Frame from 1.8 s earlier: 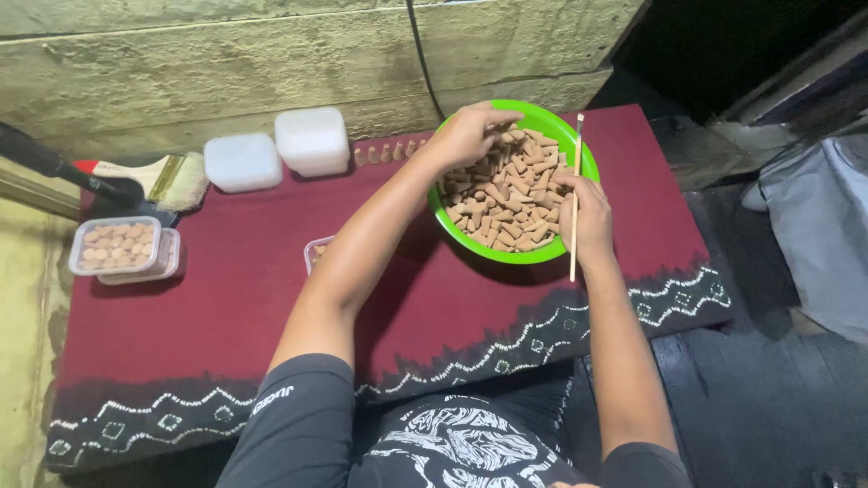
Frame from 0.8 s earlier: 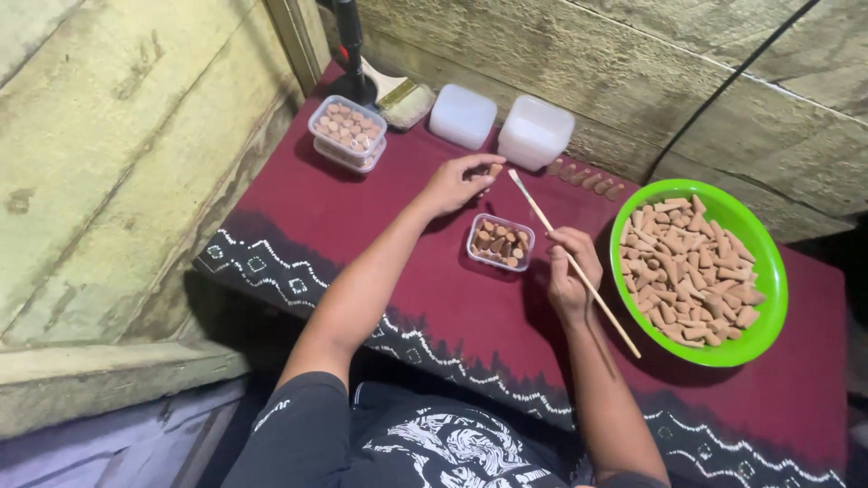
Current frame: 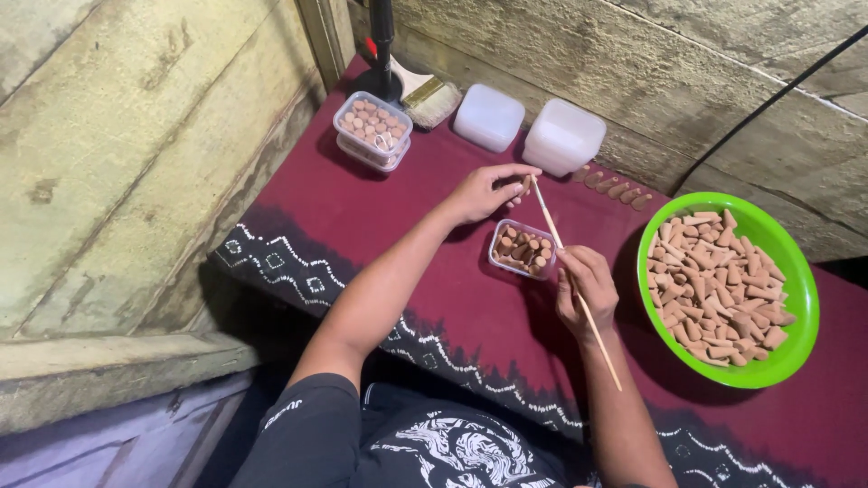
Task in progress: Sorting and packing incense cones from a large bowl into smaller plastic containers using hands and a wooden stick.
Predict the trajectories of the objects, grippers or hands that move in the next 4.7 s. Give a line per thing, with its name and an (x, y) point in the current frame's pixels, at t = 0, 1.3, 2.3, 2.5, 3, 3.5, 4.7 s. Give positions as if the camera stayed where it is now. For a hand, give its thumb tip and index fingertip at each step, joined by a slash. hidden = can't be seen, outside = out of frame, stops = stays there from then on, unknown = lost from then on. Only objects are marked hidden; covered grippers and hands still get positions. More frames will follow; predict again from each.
thin long wooden brush: (576, 283) (570, 287) (571, 298) (576, 290) (569, 298) (560, 298) (606, 276)
brown incense cone: (526, 182) (523, 176) (521, 180) (522, 180) (521, 181) (520, 182) (524, 215)
left hand: (520, 185)/(537, 167) (521, 179)/(531, 162) (520, 181)/(532, 168) (520, 182)/(532, 171) (518, 183)/(530, 168) (516, 178)/(529, 167) (520, 225)/(536, 209)
right hand: (560, 268)/(560, 253) (555, 268)/(551, 255) (550, 278)/(546, 268) (562, 272)/(556, 261) (554, 274)/(548, 267) (545, 277)/(538, 269) (591, 258)/(585, 248)

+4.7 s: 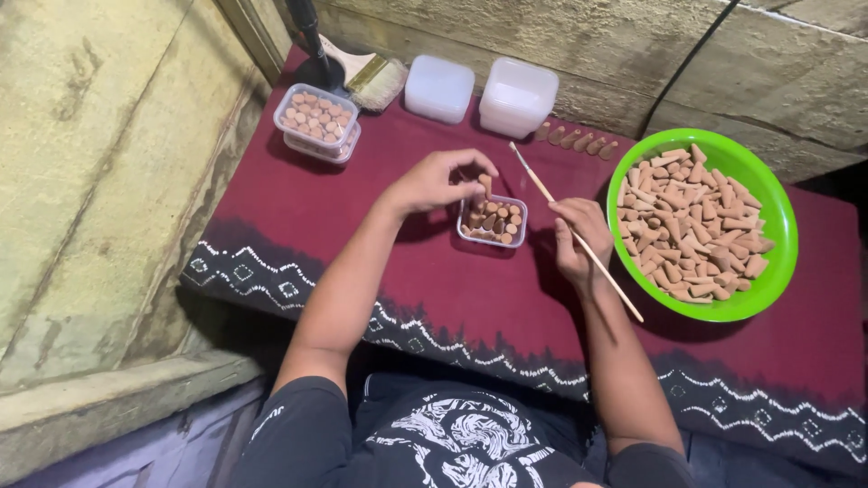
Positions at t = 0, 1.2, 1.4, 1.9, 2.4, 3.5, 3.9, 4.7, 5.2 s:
thin long wooden brush: (576, 232) (572, 228) (572, 229) (574, 228) (591, 239) (602, 265) (602, 268) (669, 294) (629, 297)
left hand: (483, 194)/(496, 175) (477, 219)/(487, 227) (475, 219)/(479, 221) (483, 214)/(488, 216) (485, 228)/(490, 225) (480, 229)/(486, 223) (480, 228)/(484, 223) (486, 221)/(489, 216) (480, 225)/(483, 223)
right hand: (559, 216)/(551, 206) (553, 212)/(546, 203) (553, 212)/(546, 203) (556, 212)/(548, 203) (566, 217)/(556, 212) (553, 242)/(542, 246) (553, 243)/(543, 245) (621, 260)/(605, 258) (581, 265)/(571, 265)

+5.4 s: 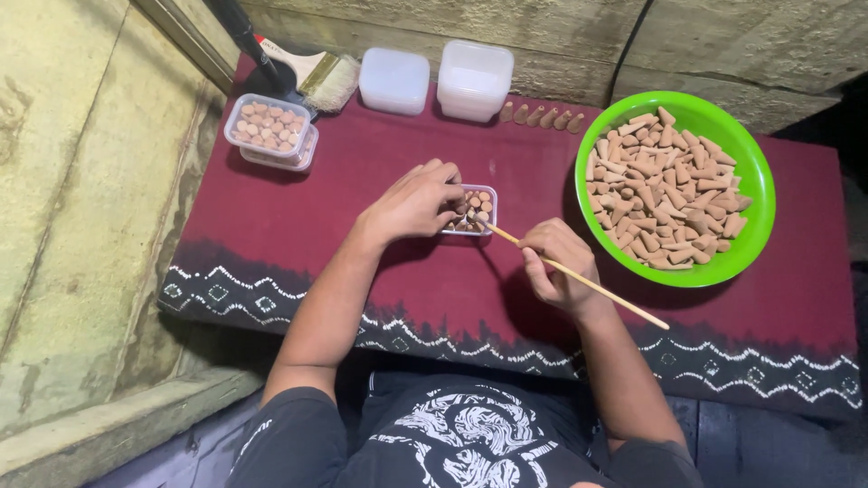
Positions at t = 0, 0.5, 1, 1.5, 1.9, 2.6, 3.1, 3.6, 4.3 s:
thin long wooden brush: (571, 272) (563, 267) (564, 266) (566, 268) (618, 289) (717, 238) (719, 252) (721, 250) (728, 277)
left hand: (450, 219)/(454, 213) (454, 219)/(458, 210) (457, 220)/(457, 209) (458, 221)/(455, 208) (453, 182)/(436, 189) (601, 170)/(606, 161) (636, 179)/(640, 173) (638, 200)/(643, 190) (514, 177)/(515, 162)
right hand: (524, 246)/(517, 246) (517, 243)/(510, 244) (518, 242)/(511, 246) (522, 244)/(514, 245) (575, 257)/(564, 254) (709, 230)/(709, 207) (711, 234)/(709, 211) (711, 232)/(706, 212) (705, 241)/(705, 226)

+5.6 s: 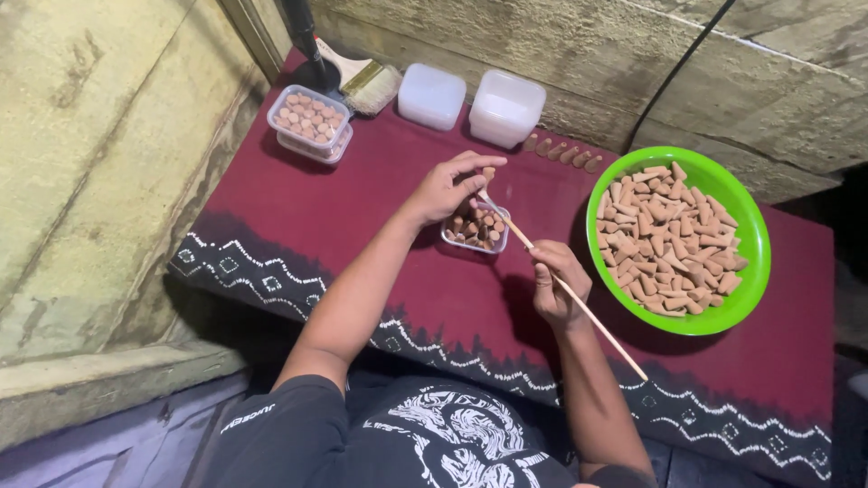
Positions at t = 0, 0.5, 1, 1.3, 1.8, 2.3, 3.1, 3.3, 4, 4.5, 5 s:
thin long wooden brush: (563, 285) (561, 286) (560, 287) (561, 288) (561, 292) (560, 287) (576, 280) (576, 280) (601, 283) (704, 293) (707, 296)
left hand: (483, 176)/(499, 160) (486, 183)/(502, 160) (483, 178)/(501, 161) (488, 183)/(502, 153) (484, 177)/(501, 164) (483, 180)/(498, 165) (485, 238)/(493, 225) (485, 241)/(492, 227) (473, 186)/(472, 185) (555, 190)/(558, 185) (678, 203)/(686, 204)
right hand: (539, 262)/(532, 251) (542, 266)/(536, 250) (541, 267)/(533, 252) (542, 270)/(534, 253) (539, 272)/(531, 257) (541, 270)/(534, 252) (552, 254)/(545, 243) (553, 255)/(546, 244) (585, 257)/(576, 244) (703, 278)/(706, 262) (708, 280)/(710, 260)

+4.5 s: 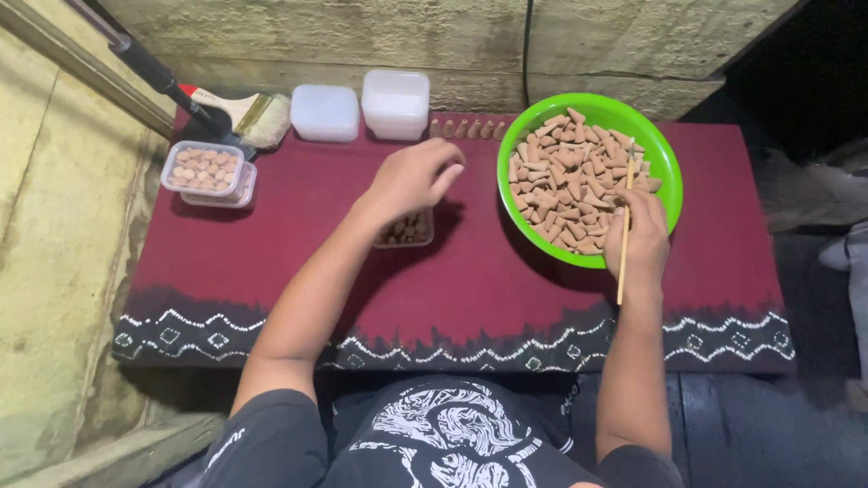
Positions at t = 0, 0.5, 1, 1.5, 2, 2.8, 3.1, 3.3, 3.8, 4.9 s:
thin long wooden brush: (625, 224) (630, 225) (637, 225) (638, 227) (542, 228) (459, 246) (458, 249) (454, 256) (454, 260) (459, 266)
brown incense cone: hidden hidden hidden (585, 125) (411, 152) (384, 161) (384, 163) (383, 163) (381, 167) (382, 169)
left hand: (458, 169)/(460, 162) (588, 145)/(597, 143) (600, 126)/(617, 122) (590, 127)/(599, 114) (406, 155)/(415, 133) (378, 167)/(387, 146) (375, 165)/(388, 147) (375, 167)/(386, 148) (378, 170)/(382, 152) (383, 177)/(381, 154)
right hand: (620, 210)/(618, 194) (627, 210)/(623, 191) (634, 211)/(631, 194) (633, 207)/(632, 198) (509, 200)/(497, 195) (432, 229)/(423, 217) (429, 230)/(420, 218) (423, 237)/(414, 226) (423, 240)/(414, 229) (425, 247)/(417, 235)

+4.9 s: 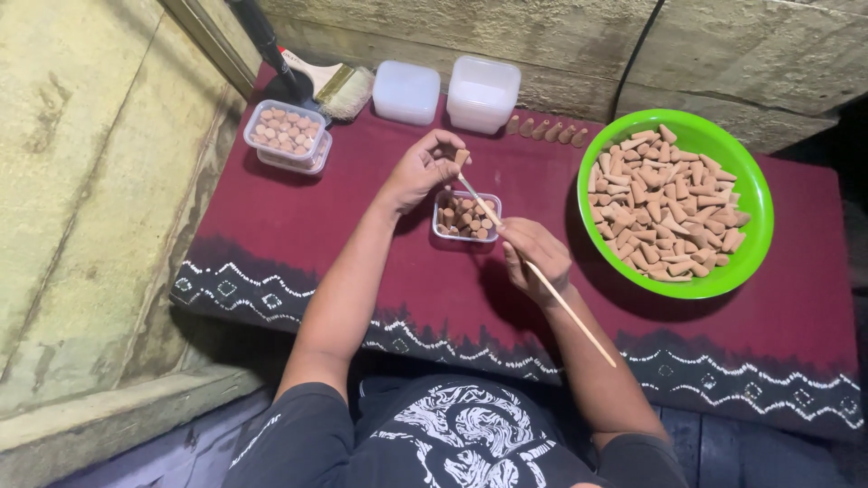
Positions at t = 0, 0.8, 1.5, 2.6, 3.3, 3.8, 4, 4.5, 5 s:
thin long wooden brush: (536, 267) (533, 268) (537, 266) (557, 237) (563, 235) (645, 268) (723, 253) (736, 271) (736, 272)
left hand: (461, 164)/(463, 141) (464, 166)/(471, 144) (463, 170)/(467, 149) (446, 226)/(450, 212) (447, 237)/(446, 229) (470, 221)/(472, 215) (537, 215)/(532, 210) (638, 172)/(643, 167) (656, 183)/(663, 170)
right hand: (504, 243)/(497, 229) (505, 244)/(498, 231) (512, 245)/(504, 229) (528, 211)/(517, 205) (533, 208)/(521, 203) (610, 229)/(599, 219) (719, 234)/(702, 217) (734, 255)/(726, 234) (737, 255)/(726, 235)

